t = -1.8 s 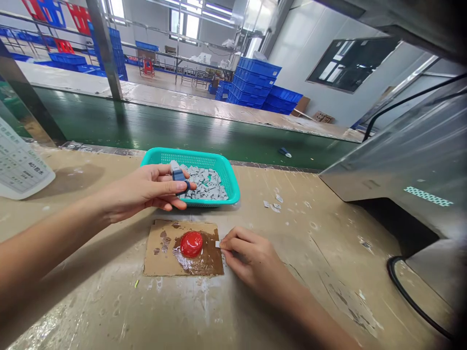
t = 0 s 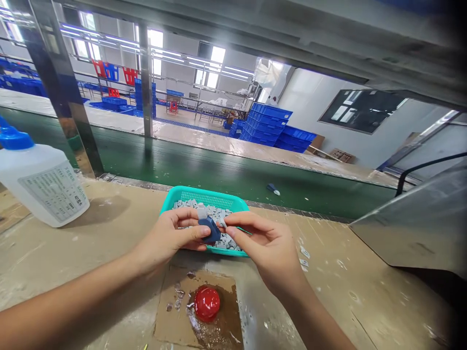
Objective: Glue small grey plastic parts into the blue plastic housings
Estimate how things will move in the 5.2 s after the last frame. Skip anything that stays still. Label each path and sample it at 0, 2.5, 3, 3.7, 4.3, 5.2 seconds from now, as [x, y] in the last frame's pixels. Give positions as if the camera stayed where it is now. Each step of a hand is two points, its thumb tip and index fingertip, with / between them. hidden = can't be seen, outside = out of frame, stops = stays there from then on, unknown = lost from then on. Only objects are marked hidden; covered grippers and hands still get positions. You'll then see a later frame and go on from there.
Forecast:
blue plastic housing with grey tip: [273, 189] [273, 189] [273, 189] [273, 189] [193, 176] [184, 218]
left hand: [214, 229]/[212, 224] [143, 168]/[140, 164] [135, 180]/[147, 169] [152, 185]/[172, 174] [199, 171]/[197, 171] [212, 237]/[193, 228]

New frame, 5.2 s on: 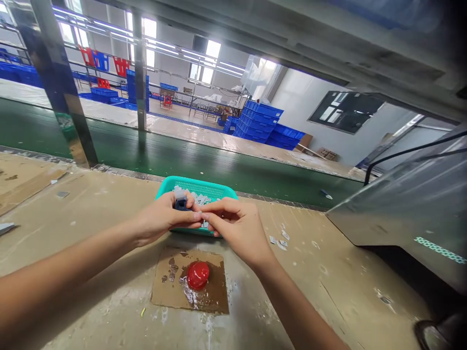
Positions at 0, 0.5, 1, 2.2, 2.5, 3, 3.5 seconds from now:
blue plastic housing with grey tip: [180, 200] [191, 216] [177, 200] [192, 206] [199, 215] [199, 204] [196, 202]
small grey plastic part: [202, 216] [212, 241] [213, 275] [223, 265] [225, 255] [230, 193] [208, 198]
left hand: [205, 214]/[188, 208] [214, 236]/[197, 230] [178, 220]/[188, 201] [200, 214]/[203, 208] [202, 217]/[205, 211] [199, 206]/[204, 196] [205, 212]/[201, 203]
right hand: [204, 213]/[199, 211] [223, 242]/[214, 247] [225, 275]/[214, 281] [234, 271]/[221, 275] [236, 258]/[226, 262] [232, 193]/[231, 193] [212, 203]/[210, 197]

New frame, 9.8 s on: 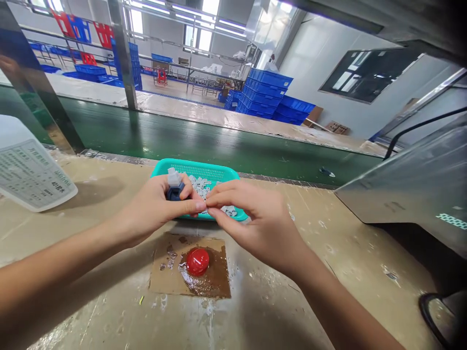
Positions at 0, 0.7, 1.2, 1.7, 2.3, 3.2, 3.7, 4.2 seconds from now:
blue plastic housing with grey tip: [174, 187] [159, 188] [175, 196] [162, 180] [178, 206] [197, 178] [177, 179] [164, 123]
small grey plastic part: [207, 205] [202, 251] [205, 250] [222, 231] [224, 214] [209, 204] [200, 199] hidden
left hand: [207, 202]/[180, 200] [189, 204]/[191, 194] [192, 211]/[199, 197] [187, 193]/[188, 180] [197, 220]/[198, 214] [188, 188]/[207, 184] [196, 183]/[208, 192] [169, 135]/[168, 138]
right hand: [214, 206]/[202, 213] [215, 255]/[204, 260] [218, 253]/[207, 255] [229, 240]/[218, 240] [232, 221]/[223, 220] [219, 198]/[217, 180] [197, 212]/[204, 173] unknown

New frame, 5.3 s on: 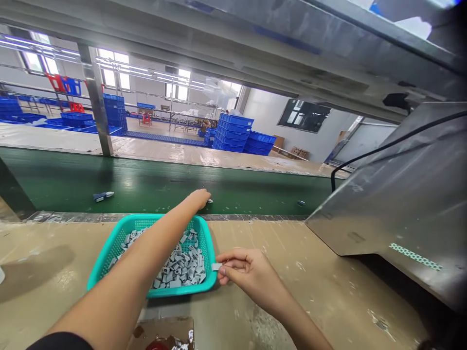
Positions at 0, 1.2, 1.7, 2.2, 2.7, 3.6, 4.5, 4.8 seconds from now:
blue plastic housing with grey tip: hidden [89, 258] [75, 279] [70, 281] [104, 282] [108, 294] [105, 227] [118, 188]
small grey plastic part: [217, 266] [208, 268] [184, 305] outside outside [125, 285] hidden hidden
right hand: [217, 265]/[214, 264] [205, 275]/[208, 268] [193, 307]/[184, 311] outside outside [134, 286]/[127, 297] [172, 249]/[155, 243] [176, 266]/[161, 252]

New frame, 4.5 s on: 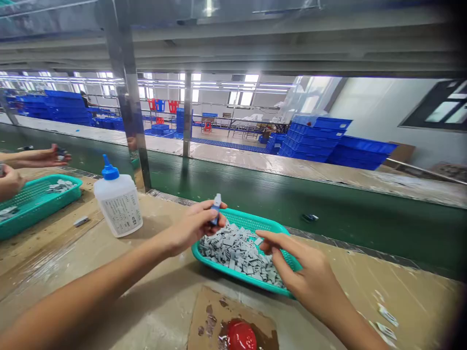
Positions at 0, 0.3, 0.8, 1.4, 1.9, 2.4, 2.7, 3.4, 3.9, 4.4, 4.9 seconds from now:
blue plastic housing with grey tip: [215, 210] [203, 184] [179, 187] [179, 187] [179, 187] [179, 187] [179, 187] [179, 187] hidden hidden hidden
blue plastic housing with grey tip: [310, 217] [310, 217] [310, 217] [264, 195] [220, 221] [224, 238] [223, 249] [226, 243] [227, 250] [229, 250] [238, 277]
small grey plastic part: hidden hidden hidden [276, 243] [261, 245] [238, 251] [235, 262] [245, 326] [245, 331] [246, 330] [249, 275]
left hand: [220, 210]/[223, 208] [209, 187]/[210, 185] [253, 200]/[257, 186] [259, 201]/[260, 196] [223, 227]/[223, 224] [245, 254]/[243, 237] [240, 257]/[236, 253] [229, 257]/[230, 253] [229, 264]/[220, 254] [233, 259]/[238, 248] [246, 291]/[239, 276]
right hand: [270, 247]/[252, 236] [259, 267]/[242, 249] [265, 261]/[258, 259] [278, 241]/[267, 237] [266, 248]/[266, 243] [241, 253]/[241, 251] [248, 266]/[233, 260] [259, 335]/[248, 341] [259, 336]/[248, 344] [262, 340]/[251, 346] [259, 278]/[251, 277]

